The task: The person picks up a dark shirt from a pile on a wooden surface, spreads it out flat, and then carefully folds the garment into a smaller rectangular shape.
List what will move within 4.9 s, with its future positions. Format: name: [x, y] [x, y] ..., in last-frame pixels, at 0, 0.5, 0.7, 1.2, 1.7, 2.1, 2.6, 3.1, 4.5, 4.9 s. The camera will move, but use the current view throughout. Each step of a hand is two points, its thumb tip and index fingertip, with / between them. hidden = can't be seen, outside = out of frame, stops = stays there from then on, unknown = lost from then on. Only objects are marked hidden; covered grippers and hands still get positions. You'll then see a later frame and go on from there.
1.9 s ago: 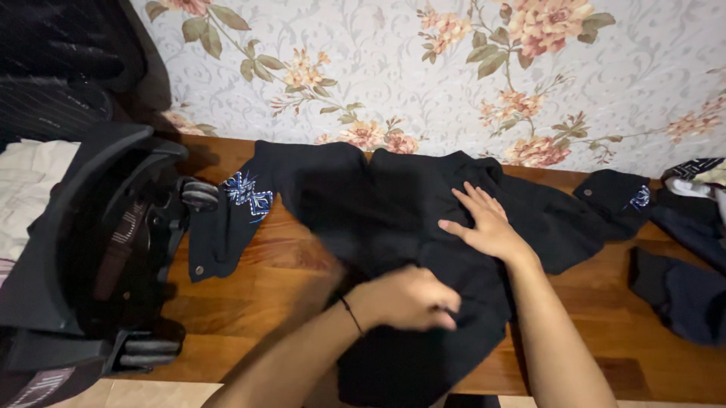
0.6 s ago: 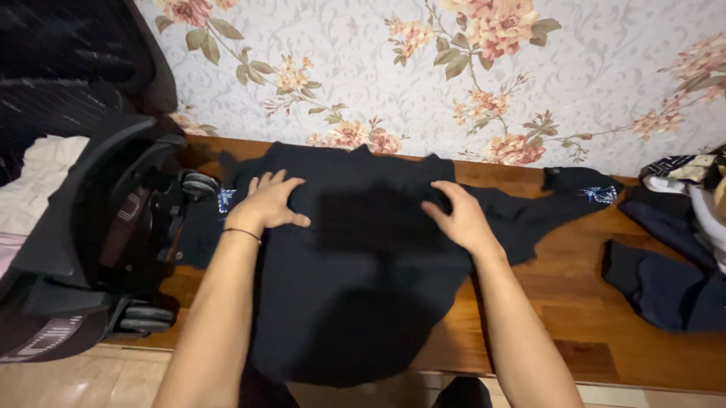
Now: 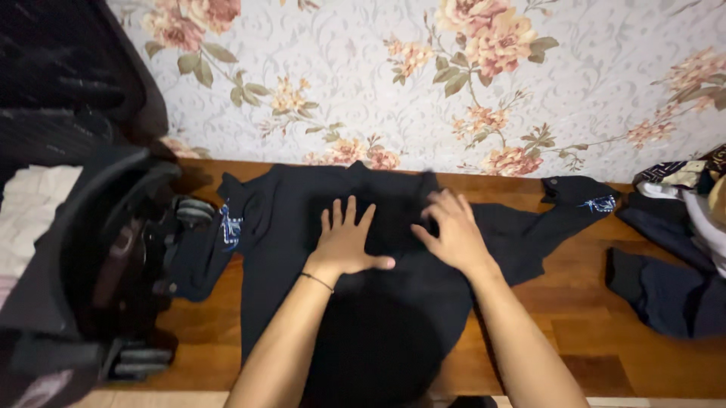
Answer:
black shirt with blue embroidered sleeves: [361, 272] [354, 271] [354, 271] [357, 267] [372, 260] [367, 255] [352, 252] [369, 266] [423, 283] [429, 281]
left hand: [391, 264]/[370, 204] [399, 276]/[387, 211] [410, 286]/[405, 217] [384, 226]/[358, 191] [444, 303]/[436, 282] [401, 232]/[401, 238] [346, 192]/[349, 206] [374, 213]/[373, 221] [374, 218]/[348, 187] [355, 209]/[329, 184]
right hand: [417, 229]/[428, 213] [421, 213]/[433, 196] [414, 228]/[428, 192] [421, 220]/[425, 215] [451, 208]/[485, 187] [450, 203]/[455, 199] [387, 257]/[397, 241] [489, 213]/[469, 232] [446, 218]/[468, 190] [384, 226]/[398, 195]

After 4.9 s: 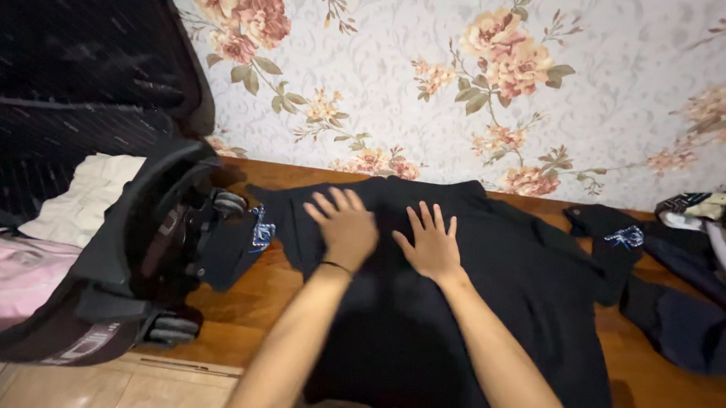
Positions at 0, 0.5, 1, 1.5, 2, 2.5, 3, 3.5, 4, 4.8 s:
black shirt with blue embroidered sleeves: [437, 289] [423, 282] [423, 285] [426, 281] [433, 283] [445, 288] [449, 285] [463, 287] [465, 297] [463, 308]
left hand: [369, 217]/[345, 191] [370, 216]/[354, 192] [270, 207]/[263, 200] [298, 151]/[285, 152] [363, 202]/[358, 196] [386, 271]/[376, 255] [382, 265]/[382, 258] [395, 383]/[393, 368] outside/[421, 378] [358, 325]/[348, 316]
right hand: [395, 234]/[409, 205] [432, 220]/[452, 199] [443, 216]/[465, 200] [446, 204]/[451, 199] [431, 207]/[427, 203] [450, 208]/[447, 193] [497, 198]/[503, 175] [481, 202]/[480, 183] [464, 213]/[504, 185] [459, 212]/[489, 199]

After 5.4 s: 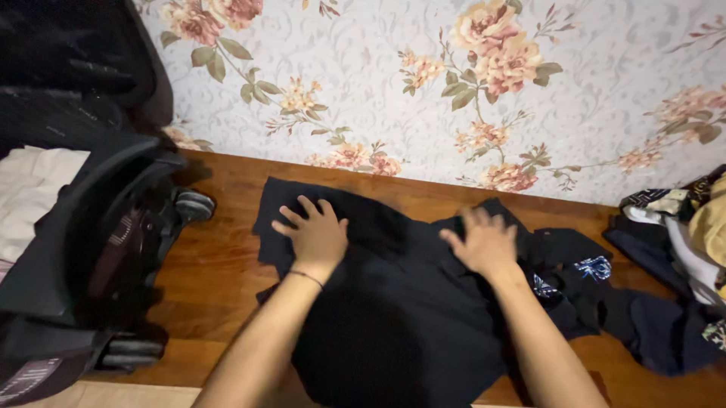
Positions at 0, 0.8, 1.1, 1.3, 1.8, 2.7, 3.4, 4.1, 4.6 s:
black shirt with blue embroidered sleeves: [403, 295] [382, 275] [385, 279] [376, 278] [379, 277] [379, 277] [382, 278] [374, 276] [380, 278]
left hand: [343, 218]/[320, 195] [318, 194]/[310, 170] [344, 241]/[328, 207] [310, 224]/[297, 203] [330, 215]/[311, 188] [338, 214]/[328, 188] [323, 205]/[326, 193] [320, 205]/[321, 203] [316, 204]/[316, 203]
right hand: [449, 230]/[475, 206] [439, 246]/[477, 220] [469, 241]/[494, 206] [456, 248]/[488, 215] [469, 221]/[493, 198] [454, 233]/[487, 216] [473, 230]/[480, 227] [498, 221]/[522, 214] [522, 226]/[534, 222]

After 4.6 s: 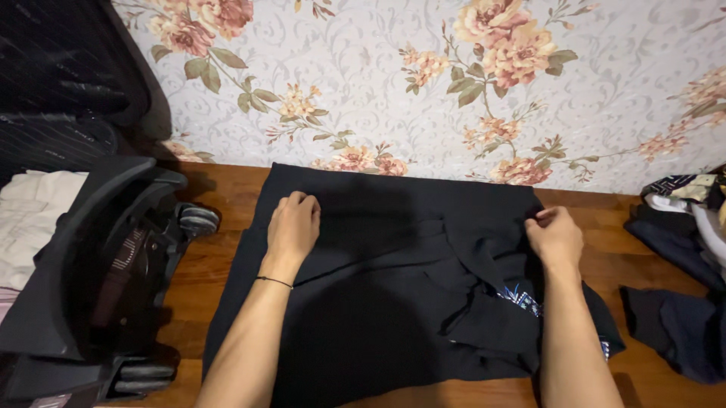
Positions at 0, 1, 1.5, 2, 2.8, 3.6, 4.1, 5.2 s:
left hand: [316, 211]/[315, 210] [520, 353]/[526, 327] [418, 201]/[420, 182] [353, 225]/[347, 199] [315, 151]/[308, 146] [309, 180]/[306, 168] [346, 206]/[338, 180] [344, 222]/[325, 199]
right hand: [531, 222]/[543, 217] [513, 226]/[529, 222] [517, 226]/[528, 218] [503, 224]/[508, 209] [476, 210]/[489, 187] [442, 230]/[453, 201] [429, 263]/[450, 219] [448, 225]/[457, 204]

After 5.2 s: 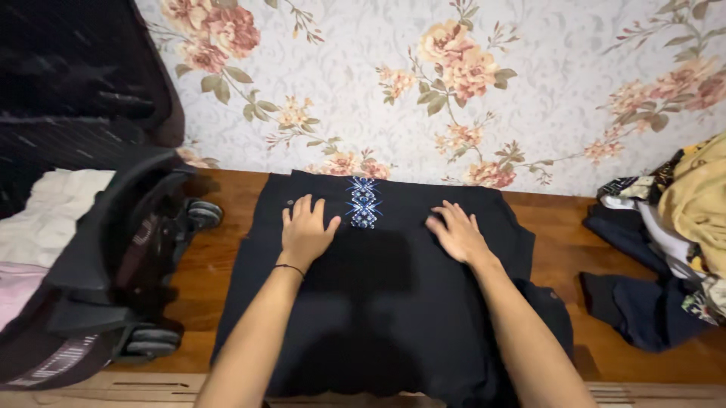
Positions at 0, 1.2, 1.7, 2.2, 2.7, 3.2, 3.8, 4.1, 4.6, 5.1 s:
left hand: [337, 220]/[321, 200] [303, 205]/[304, 196] [307, 207]/[309, 194] [304, 194]/[302, 188] [313, 200]/[310, 189] [320, 216]/[316, 203] [298, 212]/[298, 212] [302, 215]/[300, 212] [314, 203]/[304, 198] [435, 317]/[440, 275]
right hand: [430, 223]/[439, 206] [416, 227]/[418, 223] [423, 214]/[432, 201] [434, 215]/[436, 204] [423, 225]/[424, 210] [435, 217]/[437, 194] [441, 206]/[442, 201] [431, 215]/[433, 206] [427, 236]/[432, 213] [485, 257]/[494, 231]

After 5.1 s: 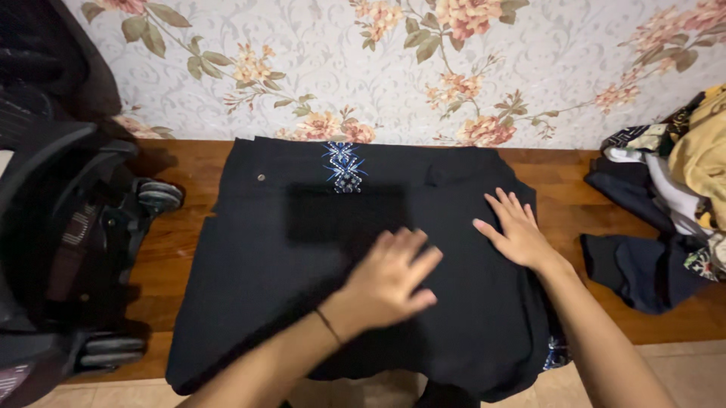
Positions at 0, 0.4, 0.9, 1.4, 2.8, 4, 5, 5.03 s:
left hand: [430, 302]/[434, 255] [429, 295]/[432, 263] [424, 272]/[425, 261] [424, 271]/[424, 263] [310, 189]/[289, 164] [296, 192]/[277, 175] [288, 191]/[260, 162] [288, 191]/[260, 161]
right hand: [479, 227]/[489, 197] [519, 212]/[523, 200] [596, 270]/[643, 267] [566, 273]/[577, 263] [428, 179]/[450, 158] [444, 183]/[453, 172] stops

